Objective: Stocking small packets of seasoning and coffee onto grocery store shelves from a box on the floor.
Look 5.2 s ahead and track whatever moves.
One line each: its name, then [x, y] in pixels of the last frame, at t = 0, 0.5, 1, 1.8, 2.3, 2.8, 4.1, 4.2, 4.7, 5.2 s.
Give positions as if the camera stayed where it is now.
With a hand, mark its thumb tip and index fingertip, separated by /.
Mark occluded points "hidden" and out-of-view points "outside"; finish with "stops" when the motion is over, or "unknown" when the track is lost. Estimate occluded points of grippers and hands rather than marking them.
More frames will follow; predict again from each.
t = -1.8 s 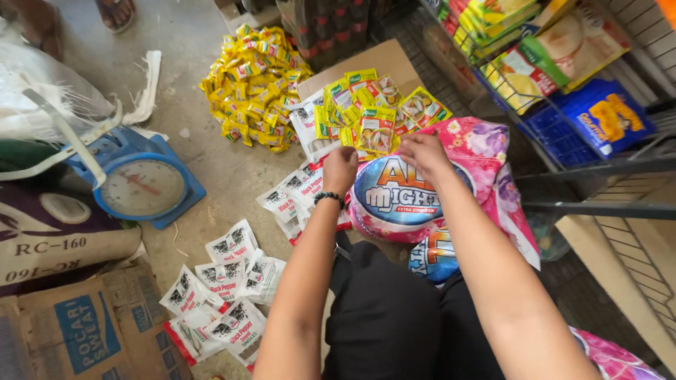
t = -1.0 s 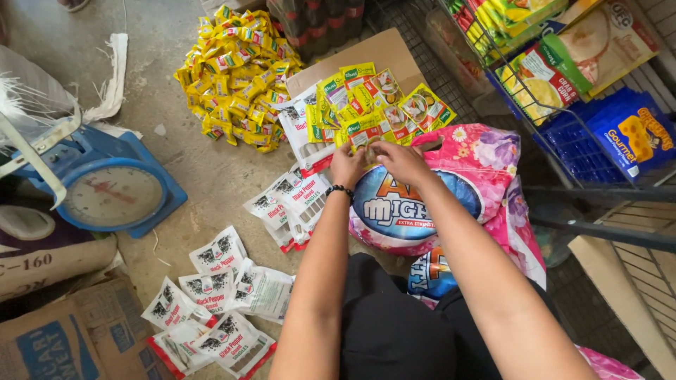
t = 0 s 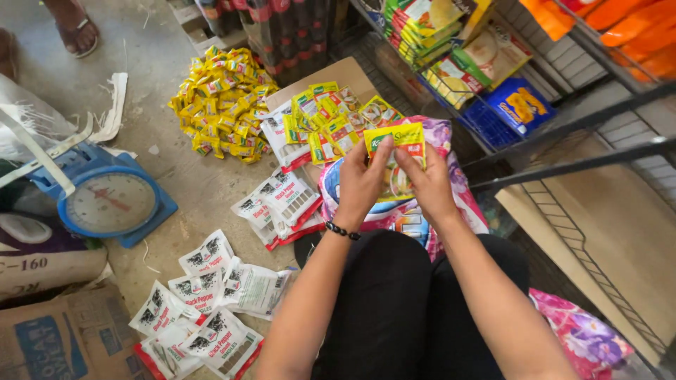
yellow Knorr Sinigang Miso packet: [396, 158] [499, 242] [609, 318] outside outside outside outside outside outside outside
left hand: [388, 141]/[389, 147] [508, 228]/[500, 221] [665, 335]/[618, 312] outside outside outside outside outside outside outside
right hand: [400, 151]/[396, 141] [512, 226]/[508, 215] [670, 312]/[630, 297] outside outside outside outside outside outside outside

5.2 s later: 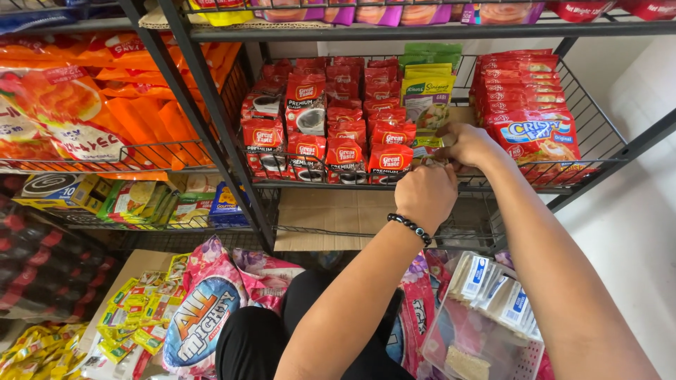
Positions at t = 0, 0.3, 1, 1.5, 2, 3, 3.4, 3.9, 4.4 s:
yellow Knorr Sinigang Miso packet: hidden hidden hidden [149, 335] [149, 335] [138, 335] [139, 336] [128, 353] [145, 358]
left hand: [450, 165]/[434, 182] [452, 167]/[432, 177] [310, 318]/[302, 304] outside [146, 375]/outside [145, 344]/[136, 350] [153, 342]/[152, 350] [140, 353]/[132, 360] [131, 350]/[120, 359]
right hand: [436, 155]/[439, 136] [439, 156]/[440, 137] [395, 233]/[395, 230] [226, 322]/[223, 317] [140, 339]/[138, 335] [155, 337]/[150, 333] [148, 344]/[142, 341] [147, 352]/[117, 348] [150, 353]/[147, 348]

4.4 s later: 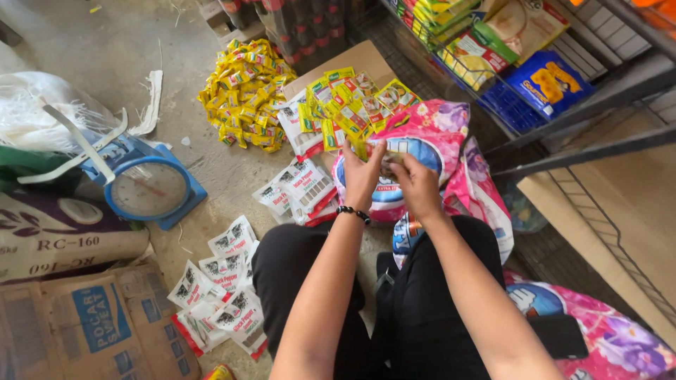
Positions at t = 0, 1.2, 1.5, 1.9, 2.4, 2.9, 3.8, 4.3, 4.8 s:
yellow Knorr Sinigang Miso packet: [378, 158] [488, 196] [503, 201] [510, 207] [517, 210] [565, 244] outside outside outside
left hand: [379, 143]/[356, 135] [475, 215]/[477, 203] [486, 224]/[485, 215] [488, 218]/[491, 211] [494, 220]/[500, 213] [526, 254]/[524, 231] outside outside outside
right hand: [394, 164]/[393, 156] [492, 228]/[495, 220] [508, 225]/[508, 212] [506, 232]/[507, 218] [520, 231]/[515, 215] [562, 274]/[564, 258] outside outside outside

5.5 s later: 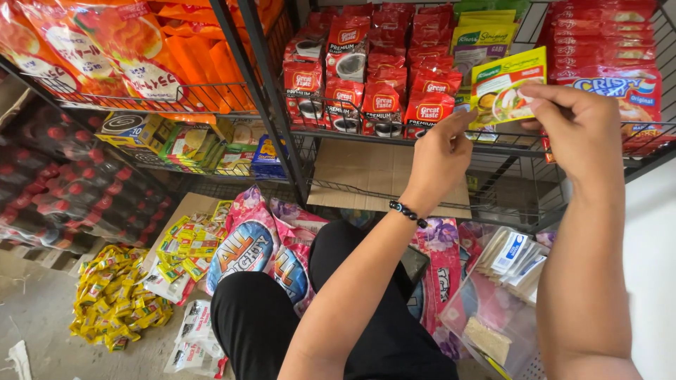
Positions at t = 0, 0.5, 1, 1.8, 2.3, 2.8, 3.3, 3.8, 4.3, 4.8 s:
yellow Knorr Sinigang Miso packet: [508, 89] [482, 99] [476, 110] [471, 121] stops
left hand: [463, 137]/[472, 112] [491, 145]/[473, 123] [490, 151]/[471, 131] [401, 222]/[399, 202] [229, 300]/[226, 296] [212, 304]/[207, 312] [199, 273]/[200, 278] [180, 266]/[183, 266] [183, 259]/[187, 265] [169, 257]/[162, 263]
right hand: [536, 98]/[527, 86] [497, 111]/[492, 99] [498, 123]/[486, 114] [453, 162]/[448, 153] [257, 281]/[252, 276] [198, 256]/[195, 254] [198, 259]/[194, 257] [195, 261]/[184, 246] [182, 260]/[169, 251] [176, 233]/[178, 231]

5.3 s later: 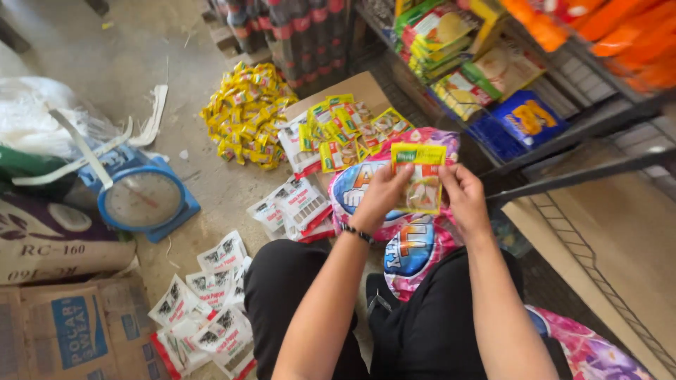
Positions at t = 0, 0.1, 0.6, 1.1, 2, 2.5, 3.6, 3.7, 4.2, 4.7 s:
yellow Knorr Sinigang Miso packet: [418, 177] [438, 211] [512, 345] outside outside outside outside outside outside outside
left hand: [415, 169]/[422, 165] [431, 197]/[434, 193] [521, 337]/[525, 323] [614, 368]/[609, 377] outside outside outside outside outside outside
right hand: [441, 172]/[439, 180] [465, 200]/[462, 214] [547, 338]/[543, 337] outside outside outside outside outside outside outside

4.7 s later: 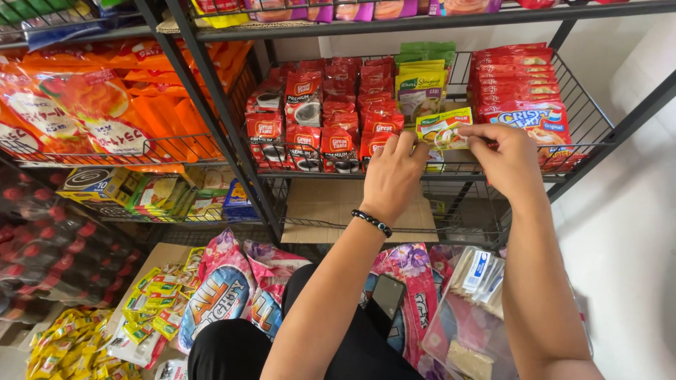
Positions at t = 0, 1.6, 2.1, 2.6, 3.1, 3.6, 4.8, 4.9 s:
yellow Knorr Sinigang Miso packet: [445, 130] [404, 151] hidden hidden hidden hidden hidden hidden
left hand: [414, 162]/[424, 146] [341, 308]/[330, 305] unknown
right hand: [469, 136]/[461, 126] [373, 247]/[365, 242] [272, 379]/[265, 378] outside [235, 351]/[229, 350] [183, 309]/[176, 313] [189, 314]/[185, 313] [189, 317]/[183, 316]

